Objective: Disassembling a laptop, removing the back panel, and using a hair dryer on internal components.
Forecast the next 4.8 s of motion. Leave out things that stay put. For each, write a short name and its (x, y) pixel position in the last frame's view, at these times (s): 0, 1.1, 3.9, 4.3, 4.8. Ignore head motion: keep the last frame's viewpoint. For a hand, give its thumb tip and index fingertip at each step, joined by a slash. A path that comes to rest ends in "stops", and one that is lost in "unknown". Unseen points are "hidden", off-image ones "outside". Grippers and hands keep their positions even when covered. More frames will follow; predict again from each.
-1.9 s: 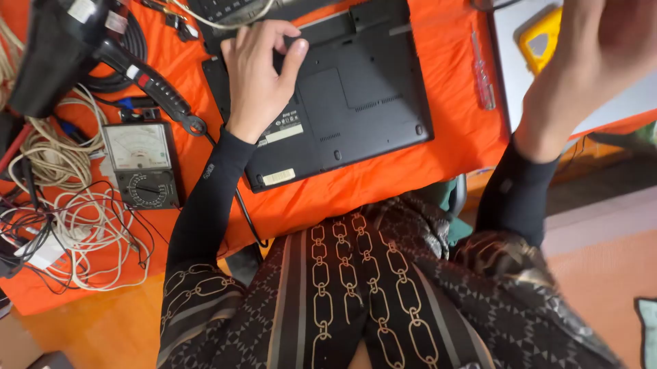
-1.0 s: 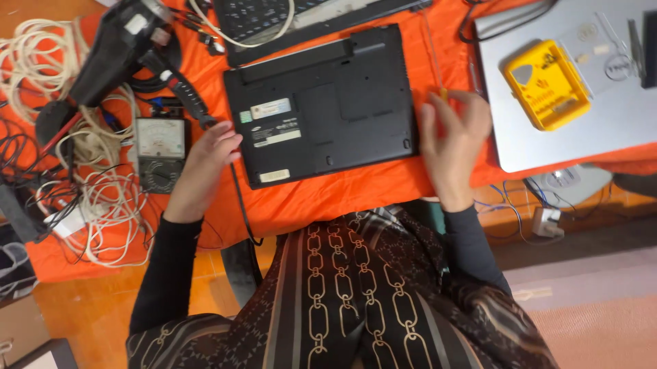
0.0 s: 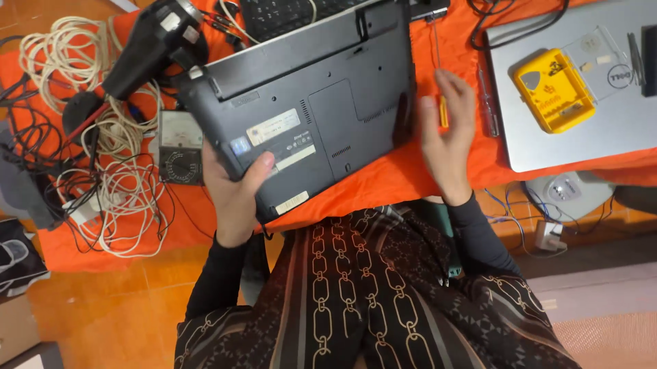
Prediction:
black Samsung laptop: (303, 111) (302, 96) (294, 96) (296, 100) (330, 98)
black L-shaped laptop back panel: (354, 128) (357, 106) (335, 111) (338, 119) (360, 121)
left hand: (266, 157)/(236, 122) (272, 172)/(177, 132) (257, 148)/(209, 121) (253, 150)/(211, 121) (261, 124)/(249, 104)
right hand: (423, 102)/(434, 79) (552, 54)/(521, 57) (567, 74)/(576, 61) (404, 86)/(403, 62) (411, 91)/(420, 81)

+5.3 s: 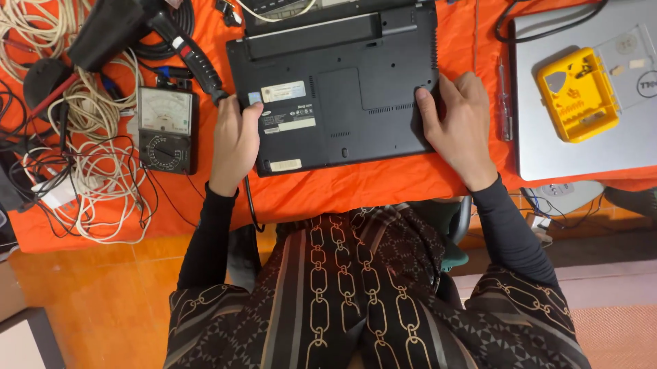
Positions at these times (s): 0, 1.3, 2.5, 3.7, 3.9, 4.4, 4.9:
black L-shaped laptop back panel: (361, 119) (347, 118) stops
translucent red screwdriver: (505, 100) (505, 100) (466, 131) (465, 137) (464, 140) (470, 140) (471, 139)
left hand: (252, 104)/(253, 100) (327, 157)/(311, 122) (419, 147)/(400, 101) (425, 154)/(406, 98) (424, 154)/(408, 100) (430, 149)/(423, 96) (448, 120)/(441, 115)
right hand: (419, 92)/(433, 78) (482, 111)/(494, 95) (473, 132)/(471, 121) (458, 139)/(469, 131) (461, 140)/(472, 133) stops

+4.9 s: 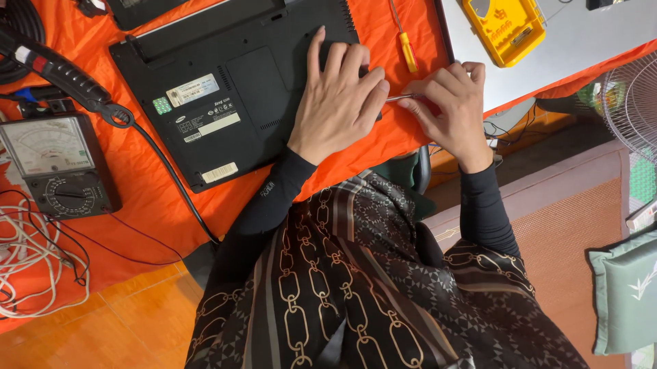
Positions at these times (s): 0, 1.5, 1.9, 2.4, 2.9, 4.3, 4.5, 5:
black L-shaped laptop back panel: (279, 105) (279, 105) (279, 105) (279, 105) (279, 105) (290, 124) (292, 128) (294, 115)
translucent red screwdriver: (409, 96) (332, 64) (315, 78) (304, 75) (306, 74) (402, 66) stops
left hand: (381, 84)/(372, 79) (354, 103)/(353, 92) (349, 102)/(349, 81) (351, 100)/(352, 83) (357, 99)/(358, 87) (246, 160)/(167, 123) (276, 182)/(190, 131) (272, 175)/(198, 115)
right hand: (397, 106)/(411, 93) (347, 65)/(345, 52) (329, 77)/(323, 68) (317, 81)/(308, 71) (320, 81)/(307, 70) (350, 114)/(357, 124) (353, 105)/(356, 111) (357, 91)/(360, 104)

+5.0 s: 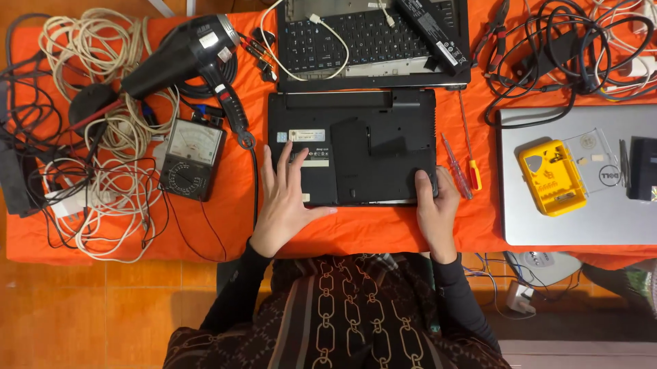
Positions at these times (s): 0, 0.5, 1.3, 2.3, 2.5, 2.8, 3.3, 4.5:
black L-shaped laptop back panel: (374, 172) (385, 160) (328, 87) (362, 136) (355, 138) (332, 105) (341, 106) (340, 113)
left hand: (333, 213)/(304, 153) (326, 132)/(319, 102) (321, 108)/(331, 106) (309, 100)/(369, 118) (323, 114)/(372, 135) (292, 110)/(346, 106) (311, 111)/(324, 102) (321, 122)/(327, 113)
right hand: (421, 173)/(419, 184) (441, 160)/(431, 165) (376, 127)/(356, 109) (413, 92)/(405, 109) (409, 91)/(392, 99) (395, 100)/(371, 104) (389, 108)/(386, 116) (388, 116)/(384, 123)

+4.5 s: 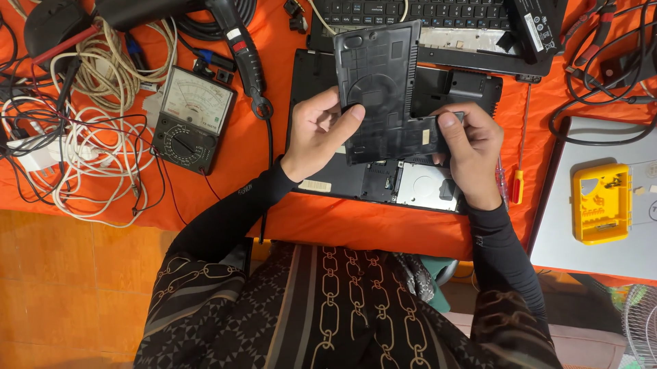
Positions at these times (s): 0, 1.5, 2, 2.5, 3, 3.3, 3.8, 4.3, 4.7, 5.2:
black L-shaped laptop back panel: (384, 100) (384, 109) (377, 134) (89, 14) outside outside outside (262, 9) (269, 11) (263, 11)
black hair dryer: (164, 8) (164, 8) (164, 8) (164, 8) outside outside (430, 217) (491, 219) (483, 214) (455, 211)
left hand: (359, 112)/(368, 100) (327, 84)/(317, 120) (337, 168)/(407, 103) (16, 30)/outside outside outside outside (202, 7)/outside (216, 15)/outside (213, 22)/outside
right hand: (445, 116)/(436, 120) (452, 122)/(439, 125) (450, 121)/(429, 129) (310, 62)/(304, 27) (199, 11)/outside (239, 2)/outside (408, 189)/(420, 188) (436, 195)/(435, 198) (430, 193)/(433, 198) (416, 194)/(424, 197)

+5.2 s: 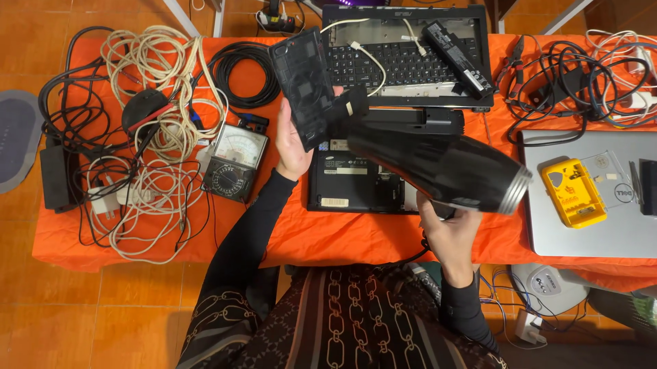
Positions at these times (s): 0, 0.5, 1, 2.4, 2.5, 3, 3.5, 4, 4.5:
black L-shaped laptop back panel: (310, 92) (316, 93) (339, 104) (365, 125) (366, 126) (367, 131) (368, 134) (366, 122) (362, 112)
black hair dryer: (443, 167) (455, 161) (456, 160) (488, 166) (488, 164) (495, 164) (499, 166) (475, 177) (465, 176)
left hand: (283, 99)/(324, 83) (285, 103)/(323, 90) (309, 118)/(332, 103) (350, 162)/(365, 119) (352, 164)/(367, 122) (350, 164)/(370, 123) (353, 168)/(368, 118) (352, 164)/(364, 118) (347, 155)/(359, 111)
right hand: (420, 196)/(426, 197) (434, 189)/(441, 190) (436, 187)/(442, 192) (443, 192)/(446, 191) (447, 190)/(450, 189) (452, 190)/(456, 185) (453, 188)/(459, 184) (441, 196)/(441, 198) (433, 199)/(434, 199)

